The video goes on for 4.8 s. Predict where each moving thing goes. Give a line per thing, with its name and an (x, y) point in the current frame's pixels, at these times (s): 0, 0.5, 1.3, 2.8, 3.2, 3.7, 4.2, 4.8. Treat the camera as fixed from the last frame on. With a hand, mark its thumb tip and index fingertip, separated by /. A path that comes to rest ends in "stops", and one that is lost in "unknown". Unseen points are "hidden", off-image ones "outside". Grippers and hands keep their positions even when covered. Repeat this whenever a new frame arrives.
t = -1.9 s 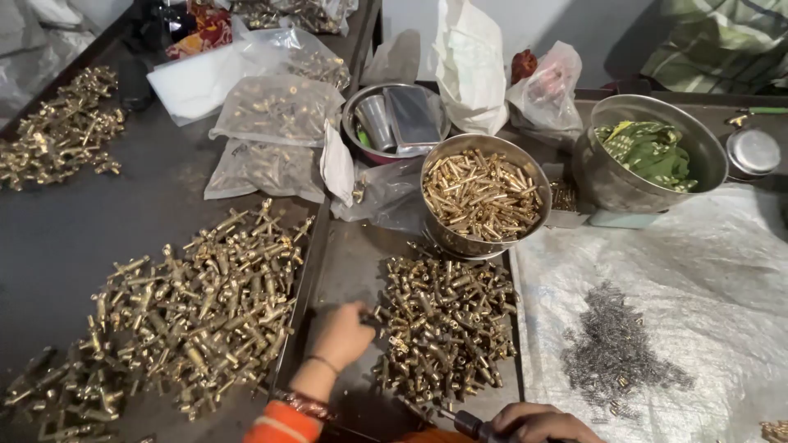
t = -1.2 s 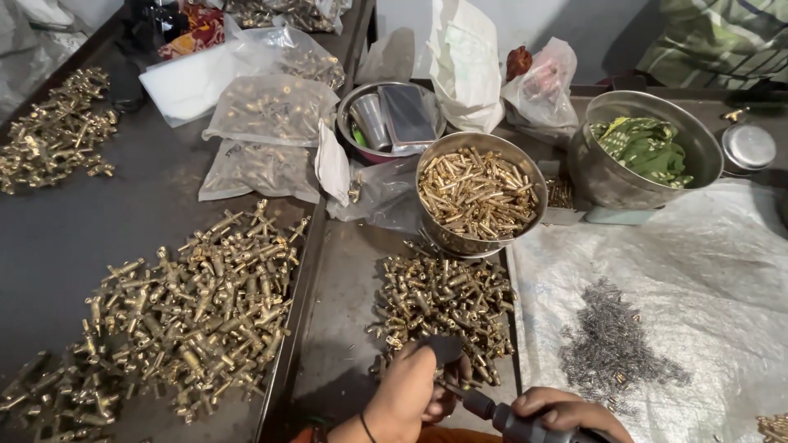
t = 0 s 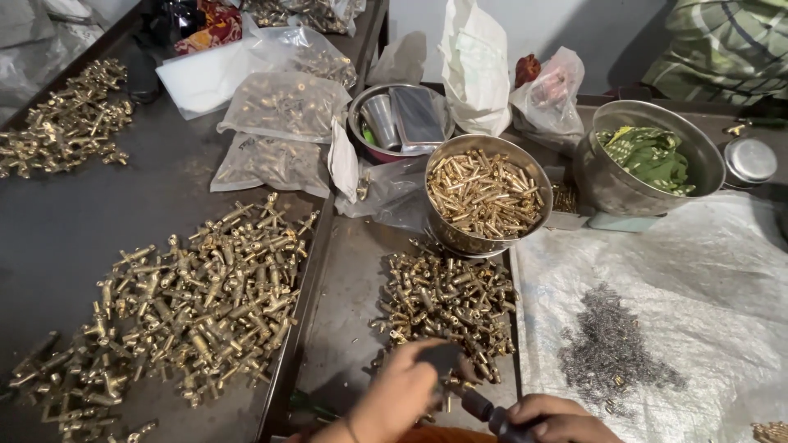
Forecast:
grey electric rotary tool: (507, 426) (492, 429) (539, 429) (579, 419) (532, 425) (533, 422) (540, 416) (563, 421)
brass valve fitting: hidden hidden (435, 377) (429, 353) hidden hidden hidden hidden
brass valve fitting: hidden hidden hidden hidden hidden hidden (413, 324) (428, 347)
left hand: (435, 363)/(455, 366) (371, 340)/(379, 305) (448, 352)/(458, 377) (398, 361)/(417, 330) (373, 318)/(384, 296) (378, 323)/(397, 302) (382, 327)/(395, 312) (421, 349)/(432, 333)
right hand: outside/(543, 431) outside/(521, 439) (576, 433)/(553, 412) (541, 430)/(540, 390) (557, 428)/(516, 406) (565, 414)/(515, 403) (573, 420)/(530, 393) (547, 439)/(560, 400)

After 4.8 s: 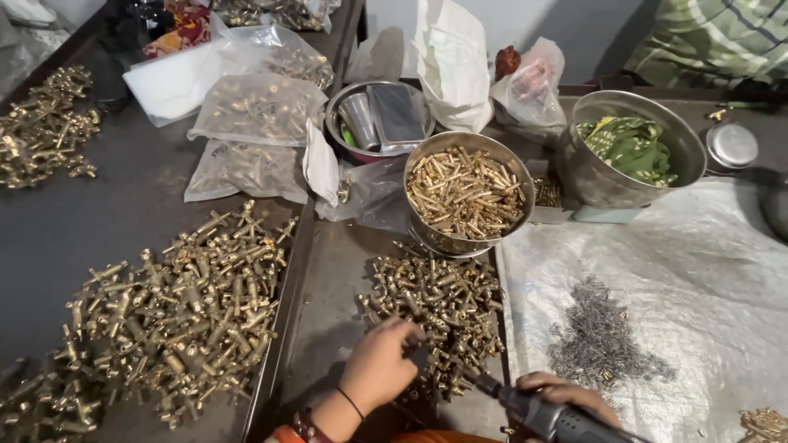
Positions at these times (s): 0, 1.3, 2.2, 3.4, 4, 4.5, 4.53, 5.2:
grey electric rotary tool: (552, 418) (553, 427) (578, 423) (569, 420) (507, 428) (529, 426) (528, 424) (564, 428)
brass valve fitting: (416, 349) (447, 384) (429, 387) (431, 405) hidden hidden hidden hidden
brass valve fitting: hidden hidden hidden hidden hidden (373, 344) (385, 345) (432, 384)
left hand: (409, 352)/(420, 336) (450, 361)/(460, 342) (426, 339)/(465, 359) (429, 379)/(458, 370) (356, 316)/(372, 290) (381, 332)/(385, 308) (391, 332)/(395, 314) (436, 346)/(452, 378)
right hand: (537, 437)/(548, 398) (590, 427)/(551, 397) (568, 433)/(558, 388) (583, 423)/(542, 391) (547, 426)/(510, 419) (590, 420)/(523, 409) (584, 418)/(525, 404) (566, 433)/(541, 399)

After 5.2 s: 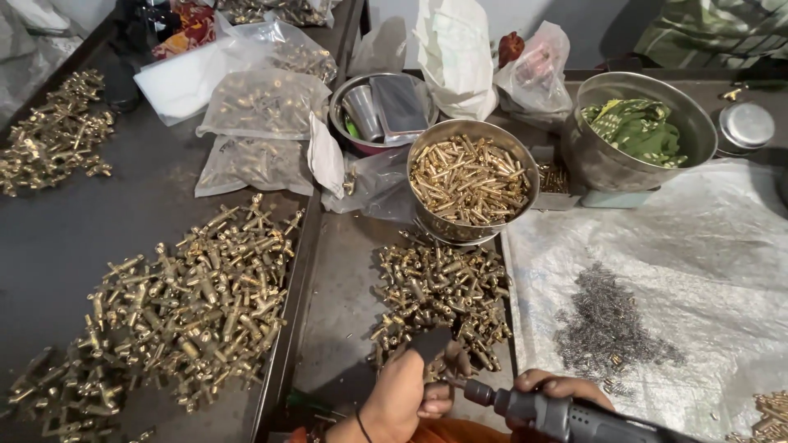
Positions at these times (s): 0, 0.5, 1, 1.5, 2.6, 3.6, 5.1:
grey electric rotary tool: (571, 418) (578, 414) (580, 407) (547, 405) (543, 406) (578, 390) (522, 411)
brass valve fitting: (438, 373) (432, 385) (437, 389) hidden hidden hidden hidden
left hand: (442, 335)/(458, 367) (435, 347)/(456, 362) (422, 383)/(453, 364) (291, 291)/(274, 274) (429, 333)/(440, 357) (424, 348)/(448, 352) (367, 320)/(360, 305)
right hand: (573, 423)/(548, 390) (547, 440)/(551, 390) (559, 415)/(543, 370) (561, 407)/(533, 377) (550, 406)/(533, 378) (555, 396)/(537, 359) (551, 403)/(509, 392)

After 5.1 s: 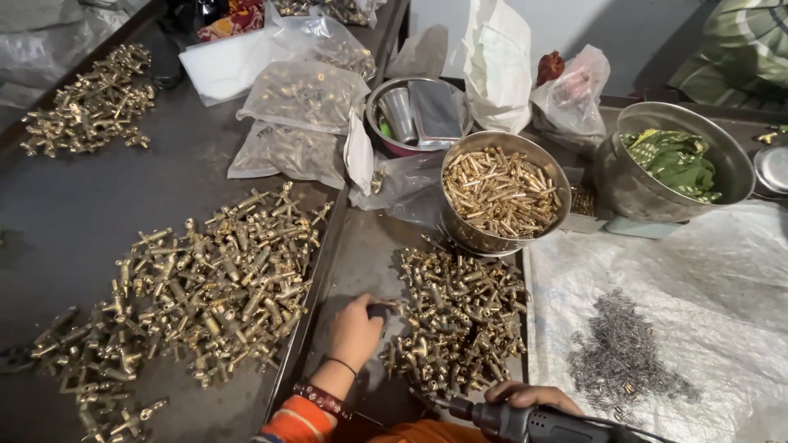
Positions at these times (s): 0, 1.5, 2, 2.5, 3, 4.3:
grey electric rotary tool: (529, 425) (559, 414) (555, 424) (522, 426) (488, 429) (515, 425)
brass valve fitting: (387, 304) (433, 368) (435, 362) (437, 374) (436, 382) hidden
left hand: (377, 317)/(372, 302) (444, 333)/(456, 357) (440, 323)/(459, 358) (448, 347)/(462, 367) (454, 356)/(465, 381) (431, 346)/(443, 337)
right hand: (560, 420)/(518, 404) (525, 426)/(538, 382) (567, 426)/(547, 398) unknown

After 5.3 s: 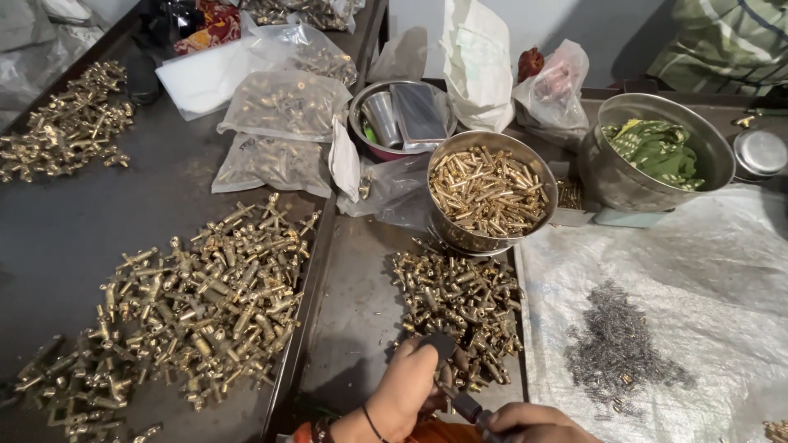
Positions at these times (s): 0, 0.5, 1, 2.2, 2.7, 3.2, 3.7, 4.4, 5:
grey electric rotary tool: hidden hidden (496, 418) (487, 426) (529, 426) (525, 428) (578, 414) (546, 426) (533, 432)
left hand: (440, 348)/(460, 363) (438, 346)/(455, 364) (435, 345)/(452, 362) (431, 358)/(450, 354) (435, 330)/(454, 358) (433, 351)/(454, 358) (421, 374)/(450, 352) (337, 309)/(352, 332) (416, 333)/(430, 303)

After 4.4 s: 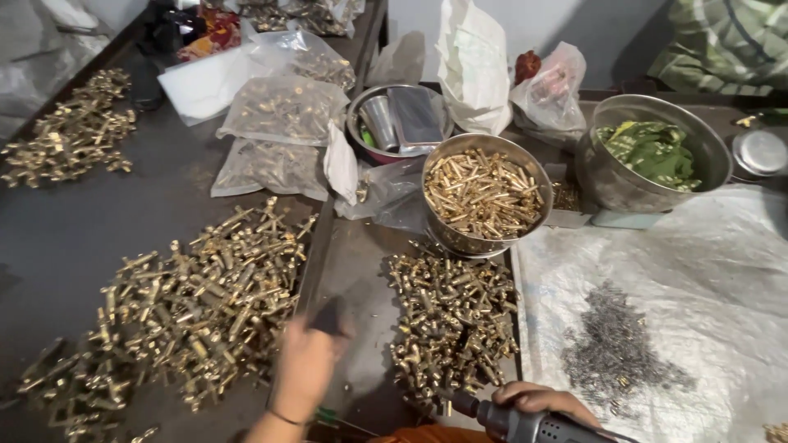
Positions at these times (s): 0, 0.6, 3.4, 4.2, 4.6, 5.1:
grey electric rotary tool: (537, 427) (525, 434) (491, 432) (508, 438) (506, 434) (532, 428)
brass valve fitting: hidden hidden hidden hidden (393, 354) (435, 372)
left hand: (331, 309)/(345, 333) (409, 333)/(423, 303) (443, 363)/(456, 375) (403, 383)/(425, 346) (400, 344)/(407, 326) (428, 347)/(440, 360)
right hand: (558, 429)/(529, 407) (567, 436)/(531, 420) outside outside/(519, 430) outside/(517, 427) outside

